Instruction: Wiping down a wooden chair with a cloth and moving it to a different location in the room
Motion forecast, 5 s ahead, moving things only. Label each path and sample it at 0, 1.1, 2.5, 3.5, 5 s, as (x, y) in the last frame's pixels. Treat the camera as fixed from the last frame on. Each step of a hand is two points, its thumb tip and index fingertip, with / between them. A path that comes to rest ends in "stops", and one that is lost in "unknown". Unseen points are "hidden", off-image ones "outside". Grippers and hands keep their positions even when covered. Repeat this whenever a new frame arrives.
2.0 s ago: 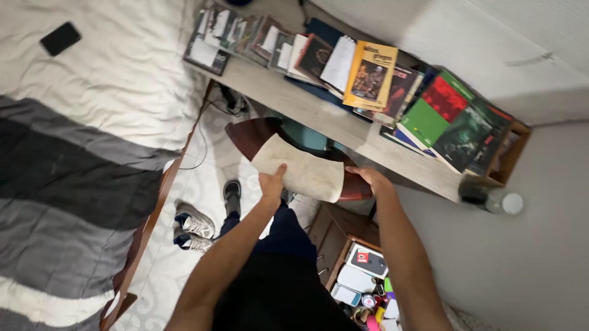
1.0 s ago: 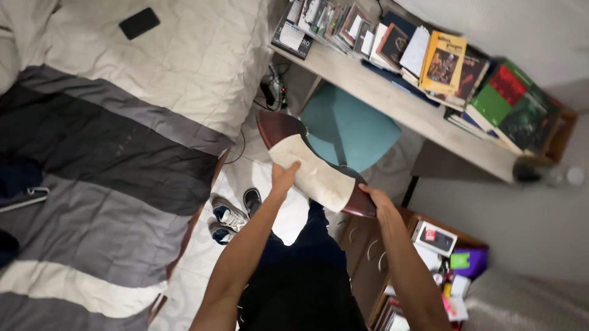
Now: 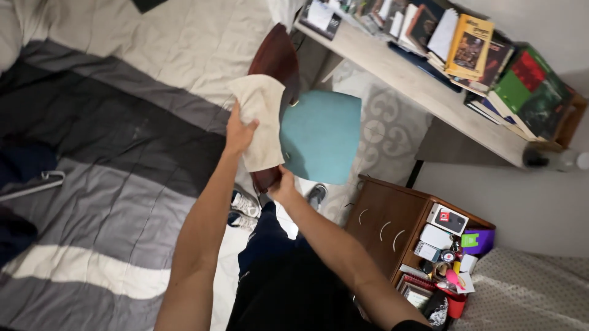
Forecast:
wooden chair with teal seat: (291, 129) (282, 116) stops
off-white cloth: (261, 121) (257, 105) (249, 121) (293, 188) (306, 155)
left hand: (256, 119)/(237, 98) (247, 260)/(244, 257) (217, 145)/(215, 145) (297, 189)/(295, 181) (248, 148)/(250, 145)
right hand: (277, 160)/(271, 162) (333, 197)/(331, 196) (288, 209)/(287, 206) (310, 186)/(317, 184) (388, 170)/(393, 170)

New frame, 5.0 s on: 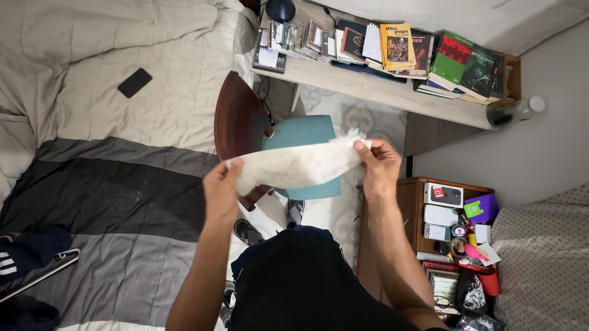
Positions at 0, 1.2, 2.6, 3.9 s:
off-white cloth: (296, 165) (294, 152) (293, 181) (290, 174)
left hand: (240, 160)/(241, 159) (288, 171)/(291, 160) (286, 176)/(284, 168) (277, 155)/(279, 153)
right hand: (357, 142)/(362, 142) (292, 178)/(284, 171) (304, 177)/(308, 177) (298, 166)/(298, 161)

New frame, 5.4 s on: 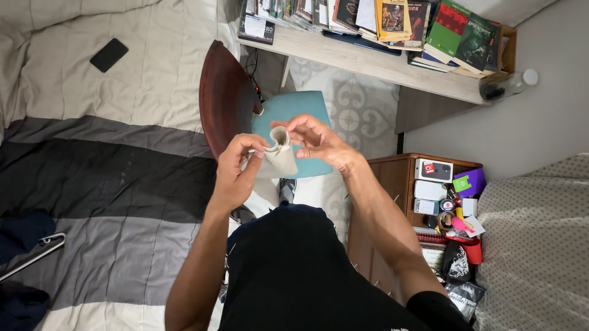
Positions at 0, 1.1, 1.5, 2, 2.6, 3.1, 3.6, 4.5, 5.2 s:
off-white cloth: (279, 154) (284, 149) (283, 154) (285, 155) (287, 141) (288, 153) (289, 144) (284, 156) (286, 151)
left hand: (261, 151)/(262, 152) (247, 144)/(255, 150) (247, 147)/(256, 148) (254, 156)/(259, 155) (265, 146)/(267, 145) (258, 149)/(266, 150) (269, 148)/(259, 141) (262, 151)/(257, 146) (267, 154)/(265, 143)
right hand: (294, 157)/(288, 130) (314, 136)/(314, 142) (317, 134)/(315, 138) (313, 143)/(316, 144) (310, 142)/(315, 134) (319, 132)/(315, 144) (310, 137)/(310, 121) (312, 141)/(302, 141) (307, 143)/(304, 138)

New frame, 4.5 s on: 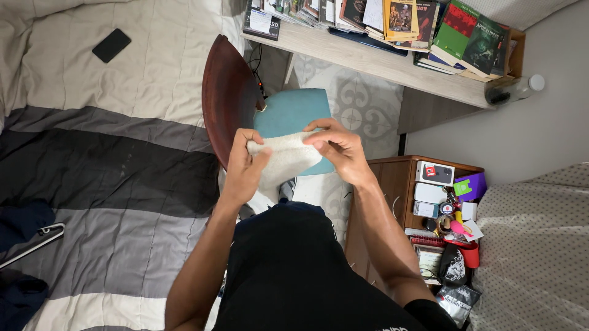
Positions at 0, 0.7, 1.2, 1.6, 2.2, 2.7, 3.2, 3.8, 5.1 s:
off-white cloth: (287, 155) (289, 150) (288, 148) (289, 148) (292, 147) (288, 142) (290, 146) (292, 148) (293, 156)
left hand: (265, 150)/(260, 145) (270, 152)/(268, 142) (264, 147)/(270, 142) (270, 151)/(270, 144) (267, 152)/(270, 155) (278, 150)/(269, 136) (272, 154)/(267, 133) (281, 155)/(280, 140) (288, 174)/(280, 151)
right hand: (316, 141)/(306, 141) (310, 143)/(308, 137) (311, 137)/(308, 130) (307, 143)/(309, 124) (312, 139)/(313, 136) (305, 143)/(307, 127) (304, 146)/(307, 125) (308, 148)/(313, 131) (308, 150)/(300, 142)

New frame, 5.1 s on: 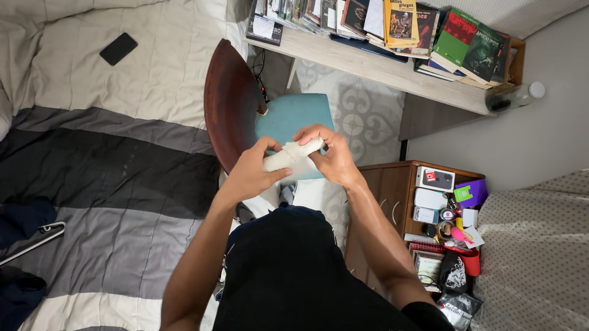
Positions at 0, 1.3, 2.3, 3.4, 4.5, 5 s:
wooden chair with teal seat: (260, 118) (260, 118) (260, 118) (260, 118) (260, 118) (236, 106)
off-white cloth: (293, 157) (295, 152) (284, 129) (294, 126) (224, 141) (243, 127)
left hand: (287, 174)/(280, 152) (282, 161)/(272, 136) (286, 147)/(269, 121) (292, 127)/(290, 118) (192, 167)/(202, 160) (197, 119)/(199, 110)
right hand: (308, 151)/(299, 143) (306, 148)/(314, 135) (305, 133)/(315, 129) (303, 122)/(307, 112) (226, 148)/(226, 130) (241, 133)/(247, 125)

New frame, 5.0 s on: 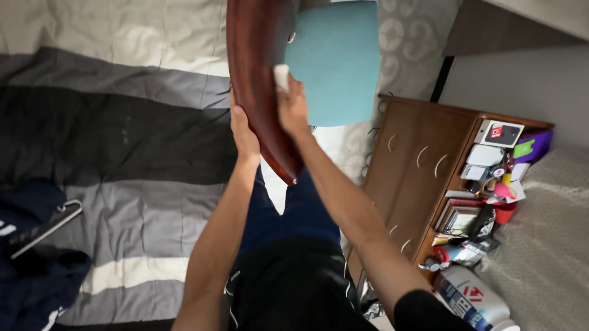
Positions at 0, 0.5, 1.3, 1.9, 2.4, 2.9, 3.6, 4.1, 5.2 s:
wooden chair with teal seat: (290, 69) (295, 71) (295, 71) (292, 54) (287, 48) (306, 30) (303, 28) (309, 24) (325, 5)
off-white cloth: (282, 78) (238, 97) outside (245, 25) (296, 104) outside outside (297, 22) (300, 27)
left hand: (239, 102)/(233, 77) (221, 129)/(254, 112) (228, 127)/(250, 114) (236, 87)/(238, 75) (246, 71)/(222, 46) (253, 15)/(225, 7) (250, 13)/(221, 7) (254, 14)/(228, 8) (255, 10)/(232, 6)
right hand: (280, 89)/(286, 74) (252, 105)/(257, 107) outside (254, 48)/(244, 16) (296, 106)/(299, 99) outside outside (295, 1)/(287, 2) (296, 41)/(304, 27)

